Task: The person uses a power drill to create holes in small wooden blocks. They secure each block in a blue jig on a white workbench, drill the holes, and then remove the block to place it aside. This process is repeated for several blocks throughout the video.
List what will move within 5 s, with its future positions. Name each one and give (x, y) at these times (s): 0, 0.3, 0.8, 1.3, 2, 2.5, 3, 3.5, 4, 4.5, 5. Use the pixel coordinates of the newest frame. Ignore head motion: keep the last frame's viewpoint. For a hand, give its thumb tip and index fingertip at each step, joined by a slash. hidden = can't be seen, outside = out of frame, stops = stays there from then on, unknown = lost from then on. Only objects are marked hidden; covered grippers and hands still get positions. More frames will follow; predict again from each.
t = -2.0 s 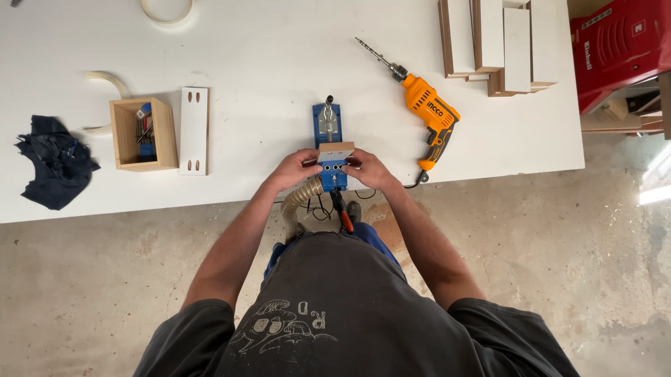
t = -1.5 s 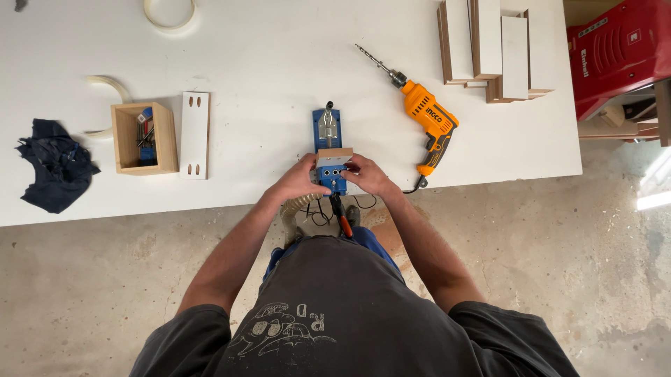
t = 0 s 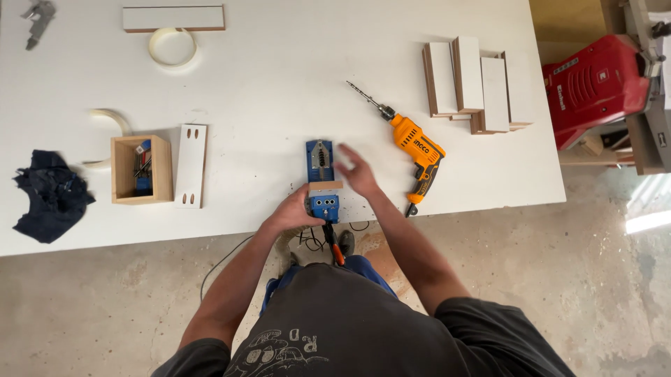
orange power drill: (415, 143) (417, 142) (418, 139) (464, 225) (382, 296) (362, 275) (351, 263) (342, 255) (342, 250) (340, 241) (340, 238)
right hand: (335, 163)/(339, 146) (430, 165)/(426, 176) (425, 157)/(412, 163) (463, 260)/(454, 260) (408, 361)/(425, 363) (393, 335)/(409, 331) (385, 320)/(398, 318) (374, 308)/(393, 312) (371, 301)/(392, 305) (365, 286)/(384, 288) (367, 284)/(381, 283)

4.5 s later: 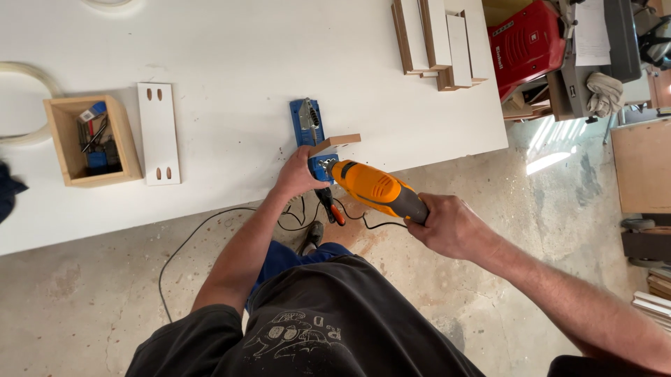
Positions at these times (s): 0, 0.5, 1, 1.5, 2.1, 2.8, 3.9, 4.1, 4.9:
orange power drill: (375, 190) (371, 187) (369, 185) (390, 192) (418, 204) (409, 197) (389, 187) (385, 185) (397, 186)
right hand: (406, 227)/(423, 226) (404, 226)/(416, 224) (401, 219)/(409, 216) (433, 227)/(434, 213) (459, 244)/(460, 232) (448, 236)/(446, 219) (427, 227)/(427, 206) (424, 226)/(423, 204) (439, 221)/(433, 198)

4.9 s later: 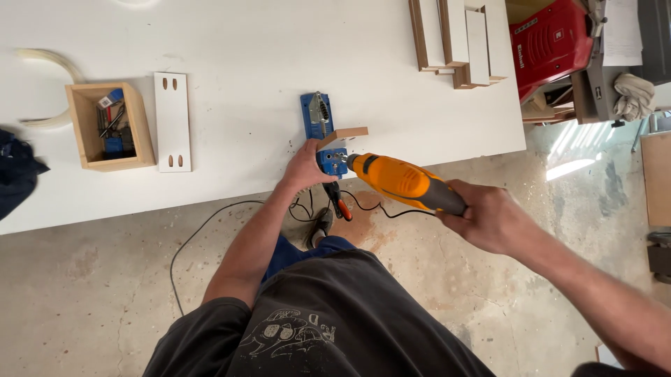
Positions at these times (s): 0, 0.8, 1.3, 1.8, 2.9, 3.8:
orange power drill: (402, 182) (454, 130) (408, 89) stops
white board with pocket holes: (343, 138) (325, 141) (310, 153) (309, 159) (277, 129) (273, 169)
left hand: (338, 180)/(322, 146) (341, 182)/(320, 147) (342, 179)/(322, 146) (341, 165)/(322, 144) (311, 136)/(302, 136) (247, 177)/(278, 185)
right hand: (444, 219)/(439, 196) (457, 162)/(449, 153) (415, 113)/(406, 109) (413, 111)/(409, 131) (334, 74)/(328, 69) (298, 179)/(301, 171)

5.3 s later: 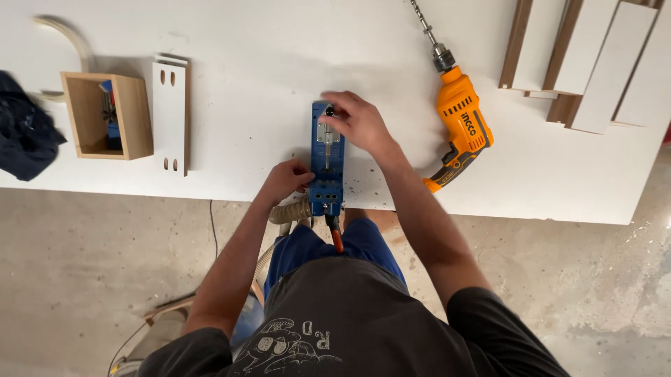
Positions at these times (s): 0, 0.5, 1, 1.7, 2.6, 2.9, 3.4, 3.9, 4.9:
plain white board: (585, 44) (585, 44) (585, 44) (585, 44) (585, 44) (585, 44) (585, 44) (585, 44) (604, 30)
left hand: (314, 174)/(309, 174) (320, 176)/(311, 167) (305, 174)/(306, 169) (313, 212)/(328, 184) (315, 214)/(329, 186) (314, 217)/(329, 186) (317, 217)/(329, 183) (311, 230)/(308, 192) (322, 187)/(320, 174)
right hand: (321, 119)/(324, 95) (321, 110)/(325, 102) (351, 150)/(354, 141) (326, 232)/(332, 224) (326, 229)/(334, 222) (324, 227)/(334, 217) (321, 223)/(333, 215) (330, 236)/(342, 223) (557, 98)/(568, 71)

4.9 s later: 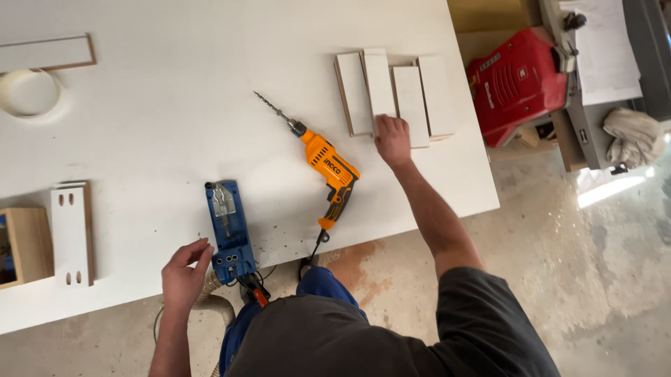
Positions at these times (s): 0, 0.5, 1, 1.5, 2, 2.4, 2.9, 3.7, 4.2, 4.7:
plain white board: (381, 89) (296, 211) (191, 295) (153, 332) (171, 320) (180, 303) (179, 286) (211, 238) (216, 257) (216, 254)
left hand: (210, 251)/(207, 241) (216, 246)/(209, 222) (161, 309)/(152, 289) (140, 328)/(133, 331) (144, 315)/(118, 314) (147, 302)/(150, 302) (172, 287)/(167, 249) (211, 253)/(214, 239) (211, 259)/(217, 245) (215, 265)/(216, 247)
right hand: (382, 136)/(376, 117) (350, 172)/(349, 165) (256, 249)/(259, 238) (249, 275)/(226, 260) (261, 257)/(249, 227) (275, 247)/(243, 224) (212, 263)/(210, 234) (229, 244)/(219, 234) (234, 253)/(224, 242) (231, 253)/(243, 254)

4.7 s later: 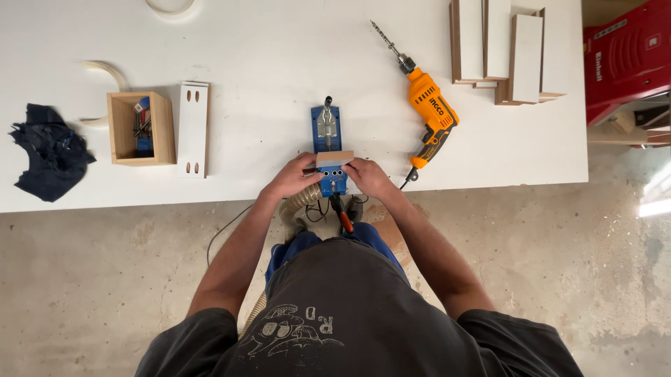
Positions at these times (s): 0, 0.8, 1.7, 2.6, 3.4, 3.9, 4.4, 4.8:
orange power drill: (432, 105) (432, 105) (432, 105) (454, 121) (414, 275) (377, 264) (359, 247) (344, 233)
plain white board: (334, 159) (332, 158) (333, 165) (325, 166) (340, 159) (344, 156) stops
left hand: (322, 174)/(322, 160) (328, 178)/(326, 156) (327, 179)/(326, 162) (332, 186)/(318, 161) (334, 202)/(324, 166) stops
right hand: (341, 164)/(347, 169) (343, 115)/(346, 98) (355, 127)/(357, 106) (464, 153)/(444, 152) (435, 332)/(434, 341) (398, 313)/(410, 332) (389, 304)/(404, 314) (378, 286)/(393, 300)

